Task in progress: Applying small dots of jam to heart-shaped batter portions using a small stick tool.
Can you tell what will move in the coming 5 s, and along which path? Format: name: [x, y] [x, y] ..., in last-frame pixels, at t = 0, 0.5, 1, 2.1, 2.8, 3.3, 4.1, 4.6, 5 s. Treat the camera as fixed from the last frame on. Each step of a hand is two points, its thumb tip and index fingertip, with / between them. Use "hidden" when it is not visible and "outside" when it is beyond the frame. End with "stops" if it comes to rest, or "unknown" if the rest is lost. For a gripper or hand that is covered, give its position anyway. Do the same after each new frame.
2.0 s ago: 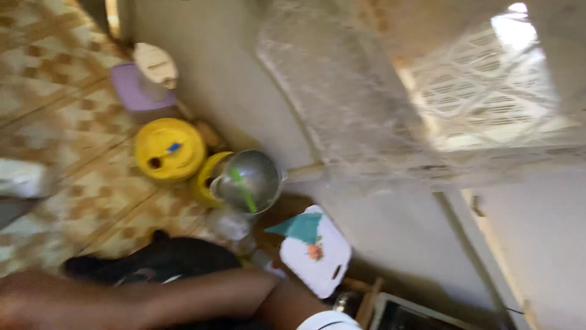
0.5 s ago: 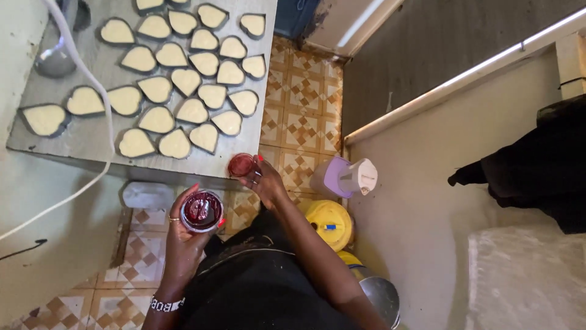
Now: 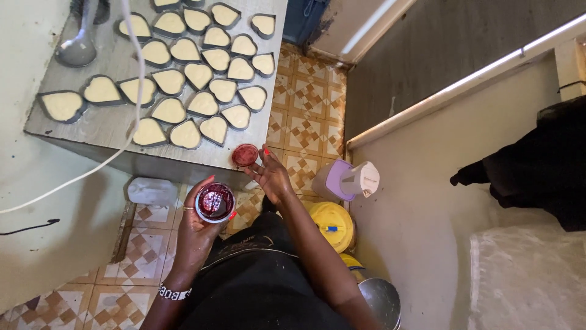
small jar of dark red jam: [215, 203] hidden hidden [206, 192] [197, 178] [218, 134] [201, 143] [195, 142] [191, 146]
round red-stained jar lid: [244, 155] hidden hidden [241, 139] stops
small thin stick: hidden hidden hidden hidden [206, 171] [227, 123] [215, 103] [208, 101] [198, 94]
left hand: [235, 216]/[212, 180] [326, 250]/[324, 207] [344, 262]/[343, 216] [227, 206]/[204, 165] [211, 187]/[194, 152] [234, 138]/[203, 118] [220, 141]/[186, 142] [211, 142]/[177, 142] [207, 146]/[174, 147]

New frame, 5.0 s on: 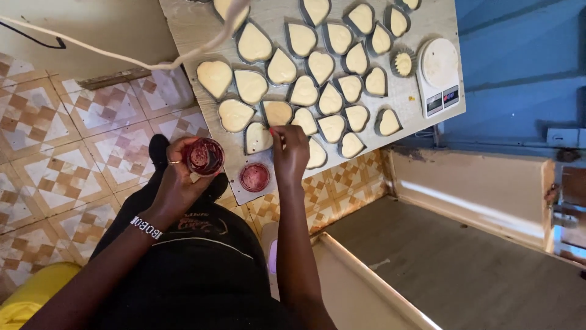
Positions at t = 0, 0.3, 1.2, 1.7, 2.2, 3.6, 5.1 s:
small jar of dark red jam: [204, 157] [206, 157] [265, 166] [262, 168] [253, 161] [237, 150] [190, 126]
small thin stick: [268, 129] [256, 136] [277, 172] [295, 162] [292, 150] [292, 147] [231, 105]
left hand: [215, 172]/[192, 140] [216, 172]/[194, 138] [271, 181]/[269, 148] [269, 183]/[263, 152] [259, 180]/[251, 144] [243, 163]/[233, 131] [201, 141]/[182, 108]
right hand: [273, 131]/[275, 130] [262, 136]/[262, 135] [280, 174]/[282, 171] [302, 163]/[303, 161] [298, 152]/[299, 151] [300, 148]/[299, 151] [240, 106]/[240, 105]

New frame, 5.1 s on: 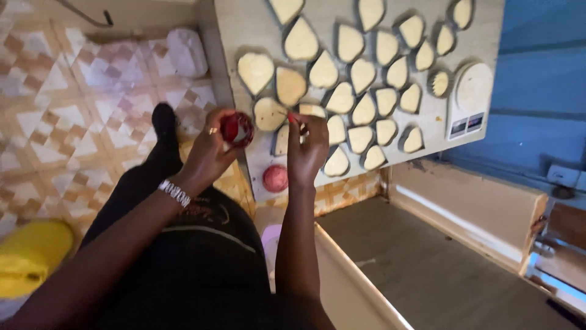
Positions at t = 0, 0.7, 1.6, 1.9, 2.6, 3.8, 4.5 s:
small jar of dark red jam: [236, 129] [235, 125] [229, 110] [212, 105] [208, 97] [266, 86] [239, 77]
small thin stick: [284, 114] [273, 103] [262, 104] [256, 84] [249, 49] [313, 88] [288, 62]
left hand: [245, 146]/[231, 109] [242, 139]/[229, 101] [237, 126]/[222, 89] [225, 120]/[204, 83] [220, 110]/[197, 71] [276, 103]/[263, 62] [252, 96]/[231, 54]
right hand: [292, 116]/[294, 116] [275, 104]/[281, 105] [269, 105]/[271, 107] [260, 83]/[262, 82] [257, 49]/[256, 48] [319, 88]/[321, 87] [291, 60]/[295, 60]

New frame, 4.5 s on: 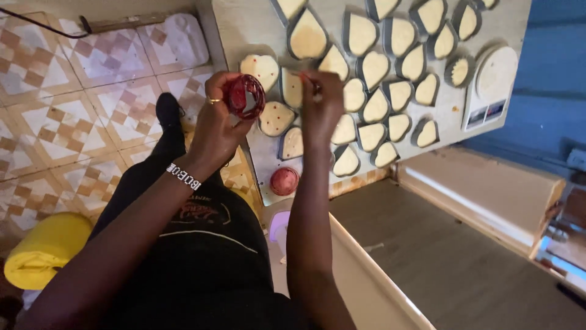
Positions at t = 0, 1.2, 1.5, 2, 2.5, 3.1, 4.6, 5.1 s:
small jar of dark red jam: [244, 96] [301, 49] [272, 36] [241, 30] [229, 20] [251, 19] outside outside
small thin stick: [297, 75] [326, 57] [320, 36] [317, 16] [298, 23] hidden outside outside
left hand: [258, 114]/[235, 73] [305, 74]/[302, 16] [285, 62]/[264, 6] [259, 52]/outside [248, 40]/outside [264, 42]/outside [227, 23]/outside [230, 19]/outside
right hand: [300, 73]/[304, 73] [335, 58]/[337, 56] [329, 36]/[331, 35] [325, 19]/[332, 18] [305, 18]/[309, 16] [305, 26]/[304, 27] outside outside

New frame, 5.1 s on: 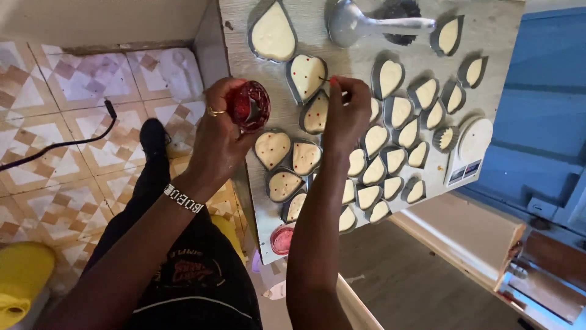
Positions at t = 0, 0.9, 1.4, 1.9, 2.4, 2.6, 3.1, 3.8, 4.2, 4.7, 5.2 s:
small jar of dark red jam: [249, 105] [236, 94] [220, 90] [216, 89] [237, 106] [268, 135] [328, 201] [306, 176] [305, 175] [303, 173] [335, 201]
small thin stick: [325, 80] [285, 53] [278, 27] [275, 24] [305, 45] [314, 66] [332, 109] [351, 153] [360, 139] [364, 156] [347, 205]
left hand: [262, 129]/[238, 80] [250, 116]/[223, 64] [240, 117]/[206, 66] [234, 114]/[200, 65] [255, 130]/[226, 83] [274, 154]/[263, 111] [327, 216]/[336, 184] [310, 190]/[305, 156] [307, 190]/[301, 152] [304, 185]/[298, 152] [331, 212]/[343, 183]
right hand: [333, 81]/[336, 80] [296, 54]/[299, 54] [290, 28]/[289, 26] [288, 27]/[287, 25] [311, 49]/[313, 46] [342, 142]/[344, 154] [359, 214]/[362, 219] [358, 154]/[361, 154] [365, 141]/[370, 141] [372, 160]/[375, 160] [353, 205]/[355, 206]

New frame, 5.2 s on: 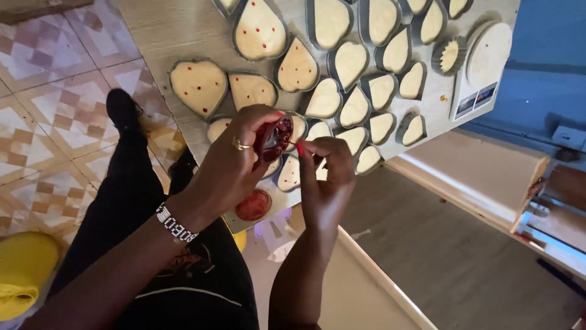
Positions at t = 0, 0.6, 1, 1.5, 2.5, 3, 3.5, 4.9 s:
small jar of dark red jam: [274, 139] [240, 125] [242, 126] [251, 130] [300, 186] [289, 164] [303, 161] [317, 169]
small thin stick: [292, 143] [285, 131] [291, 137] [313, 142] [316, 207] [335, 154] [347, 154] [359, 154]
left hand: [275, 156]/[279, 111] [246, 142]/[236, 101] [247, 145]/[239, 100] [256, 145]/[252, 104] [297, 197]/[309, 168] [286, 182]/[293, 144] [299, 174]/[307, 144] [315, 185]/[321, 155]
right hand: [300, 143]/[302, 143] [293, 135]/[297, 135] [298, 142]/[302, 141] [319, 145]/[322, 145] [320, 199]/[325, 202] [343, 158]/[346, 161] [352, 159]/[355, 161] [363, 159]/[362, 160]

